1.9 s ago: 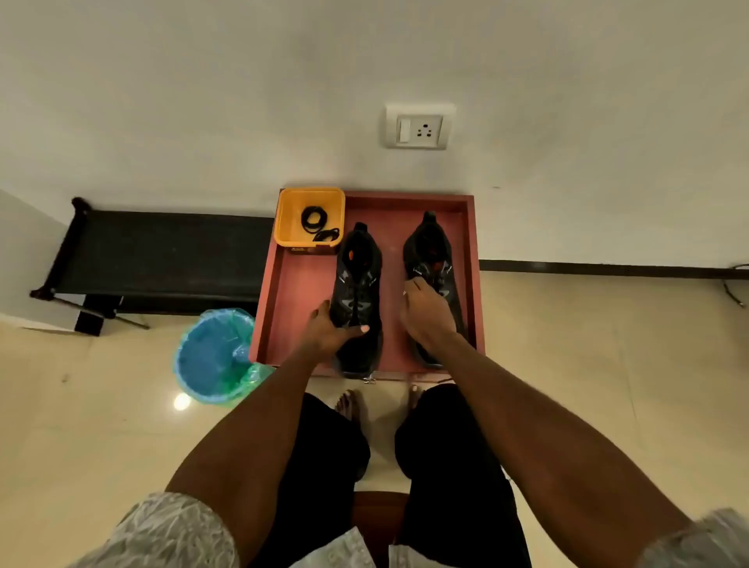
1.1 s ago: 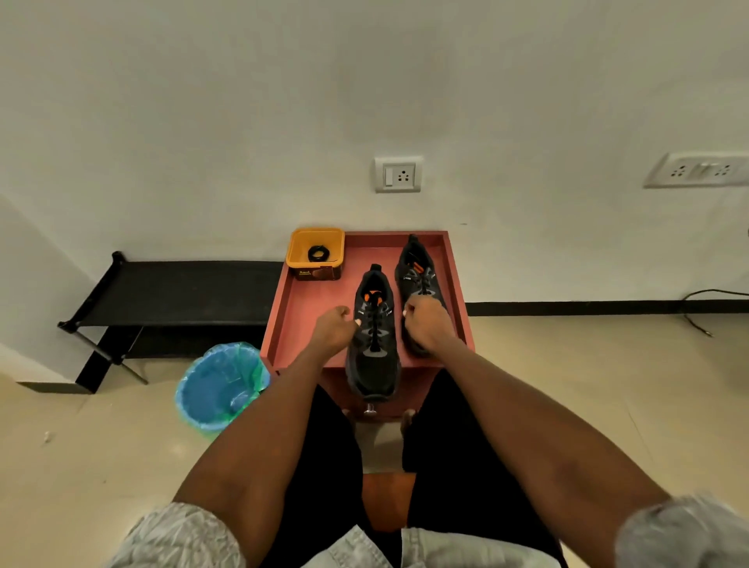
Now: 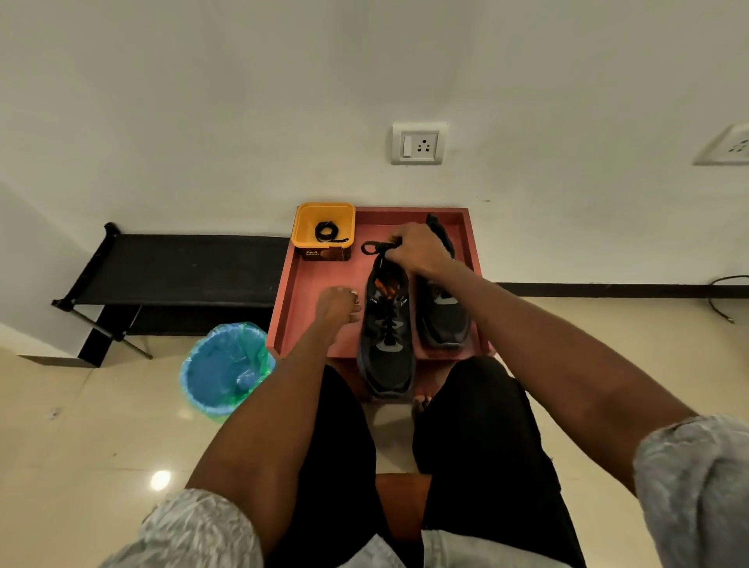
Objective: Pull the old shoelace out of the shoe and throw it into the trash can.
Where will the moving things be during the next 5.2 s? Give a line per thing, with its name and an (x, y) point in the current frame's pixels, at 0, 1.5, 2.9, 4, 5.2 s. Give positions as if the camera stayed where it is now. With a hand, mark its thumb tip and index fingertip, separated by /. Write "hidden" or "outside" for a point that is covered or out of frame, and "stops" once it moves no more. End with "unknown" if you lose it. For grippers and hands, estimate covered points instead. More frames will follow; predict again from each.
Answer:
old black shoelace: (382, 252) (371, 304) (379, 316) (383, 319) (377, 296)
left hand: (351, 296)/(358, 296) (324, 283)/(325, 292) (373, 294)/(372, 294) (388, 298)/(393, 297) (371, 281)/(378, 268)
right hand: (391, 254)/(396, 256) (426, 292)/(427, 304) (410, 296)/(409, 299) (403, 290)/(407, 300) (402, 289)/(410, 298)

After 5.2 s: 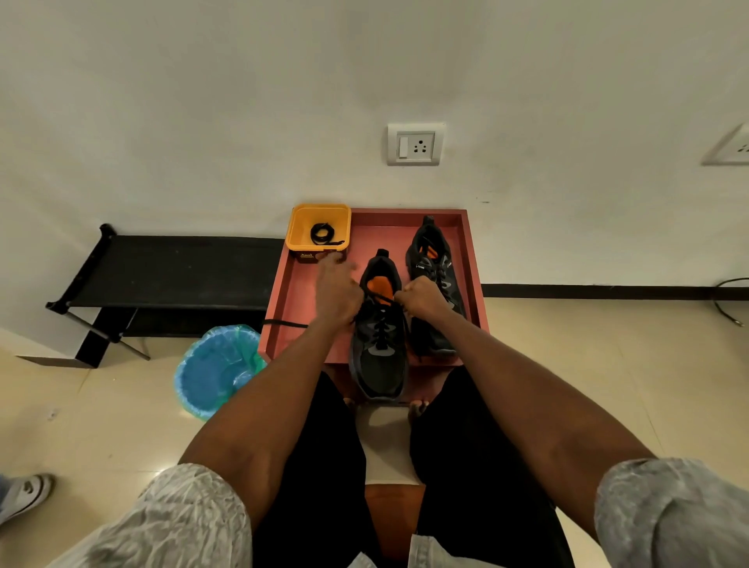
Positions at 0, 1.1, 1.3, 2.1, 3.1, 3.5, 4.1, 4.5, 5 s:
old black shoelace: (372, 300) (299, 317) (301, 318) (329, 343) (355, 316) (303, 321) (303, 319) (377, 303) (371, 304)
left hand: (364, 287)/(372, 273) (378, 289)/(359, 298) (363, 300)/(354, 303) (346, 326)/(321, 340) (364, 292)/(358, 301) (361, 293)/(354, 304) stops
right hand: (396, 295)/(404, 304) (389, 297)/(400, 307) (397, 300)/(408, 307) (387, 309)/(382, 306) (406, 285)/(403, 283) (387, 298)/(380, 289) (382, 308)/(371, 292) (435, 285)/(437, 270) (412, 287)/(412, 276)

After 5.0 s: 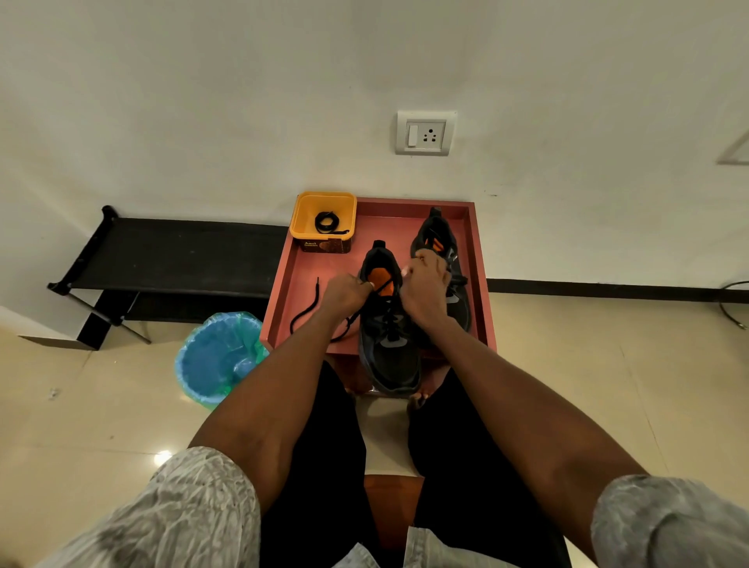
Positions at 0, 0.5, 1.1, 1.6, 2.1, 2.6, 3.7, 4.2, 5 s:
old black shoelace: (374, 295) (370, 304) (348, 321) (356, 327) (354, 331) (375, 312) (390, 302) (408, 290) (400, 305)
left hand: (370, 287)/(359, 299) (369, 286)/(359, 301) (329, 317)/(325, 321) (381, 289)/(370, 296) (371, 293)/(367, 301) stops
right hand: (417, 279)/(417, 268) (390, 295)/(380, 285) (387, 289)/(407, 291) (391, 285)/(406, 297) (403, 293)/(406, 291) (391, 307)/(389, 291) (408, 292)/(406, 272) (446, 286)/(457, 272) (420, 291)/(421, 271)

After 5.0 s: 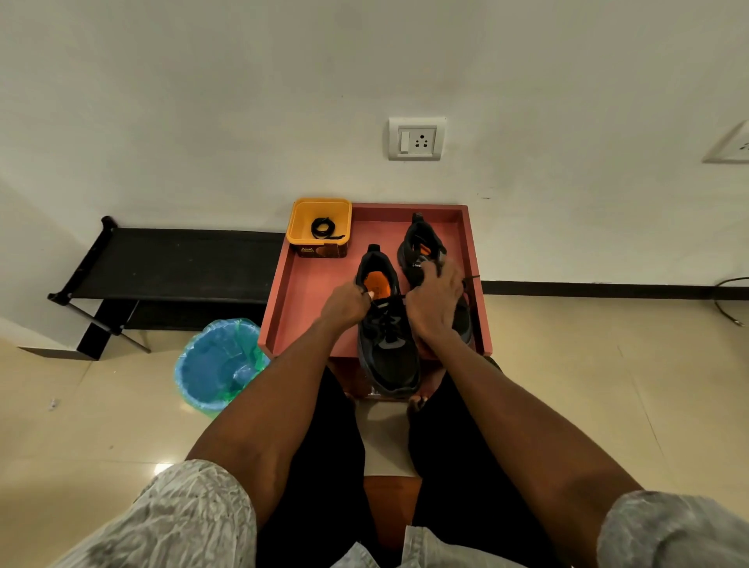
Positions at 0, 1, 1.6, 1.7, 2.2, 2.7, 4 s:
old black shoelace: (396, 307) (382, 313) (400, 319) (398, 334) (384, 320) (386, 320) (363, 295)
left hand: (367, 295)/(362, 307) (367, 296)/(363, 311) (370, 294)/(363, 312) (375, 295)/(365, 311) (373, 302)/(364, 311) (371, 300)/(376, 286) (336, 285)/(338, 282)
right hand: (415, 292)/(415, 272) (395, 300)/(387, 287) (411, 307)/(406, 314) (403, 342)/(404, 354) (382, 294)/(400, 307) (397, 297)/(400, 279) (390, 297)/(391, 288)

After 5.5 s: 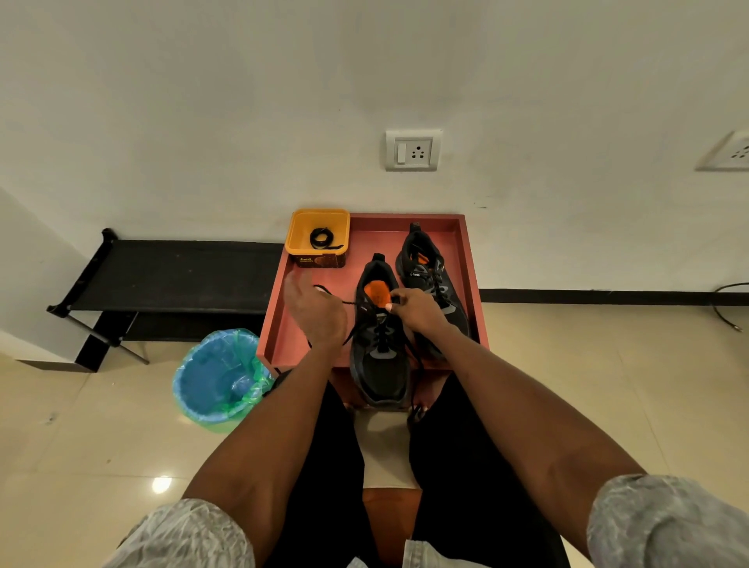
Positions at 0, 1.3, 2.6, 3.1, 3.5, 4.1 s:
old black shoelace: (349, 305) (309, 323) (313, 326) (314, 323) (314, 323) (333, 308)
left hand: (319, 292)/(313, 276) (365, 311)/(358, 321) (351, 313)/(357, 311) (353, 308)/(360, 310) (370, 314)/(374, 296) (310, 298)/(311, 296)

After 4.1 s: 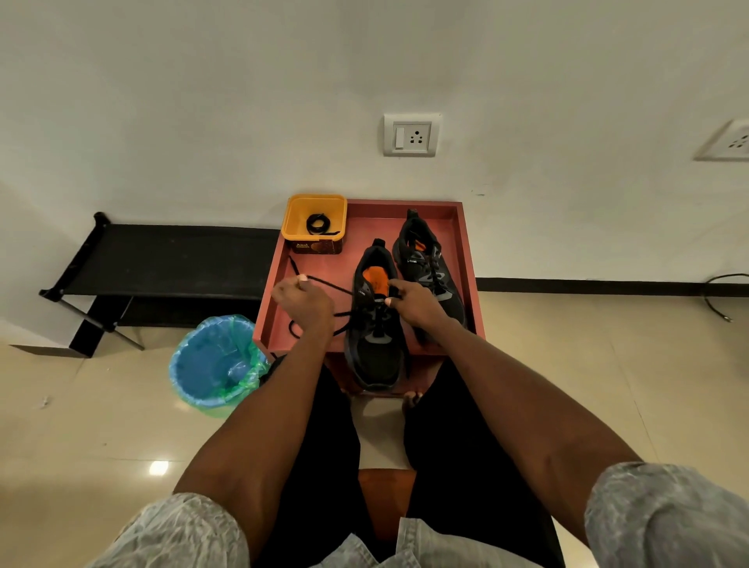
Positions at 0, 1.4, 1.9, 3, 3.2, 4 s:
old black shoelace: (330, 293) (314, 307) (324, 305) (304, 297) stops
left hand: (307, 283)/(308, 281) (374, 301)/(376, 303) (308, 295)/(292, 278) (361, 296)/(352, 307) (365, 296)/(353, 308) (360, 297)/(357, 311)
right hand: (387, 300)/(388, 284) (384, 301)/(382, 283) (387, 300)/(388, 282) (376, 312)/(374, 299) (382, 309)/(380, 297) (386, 300)/(386, 281)

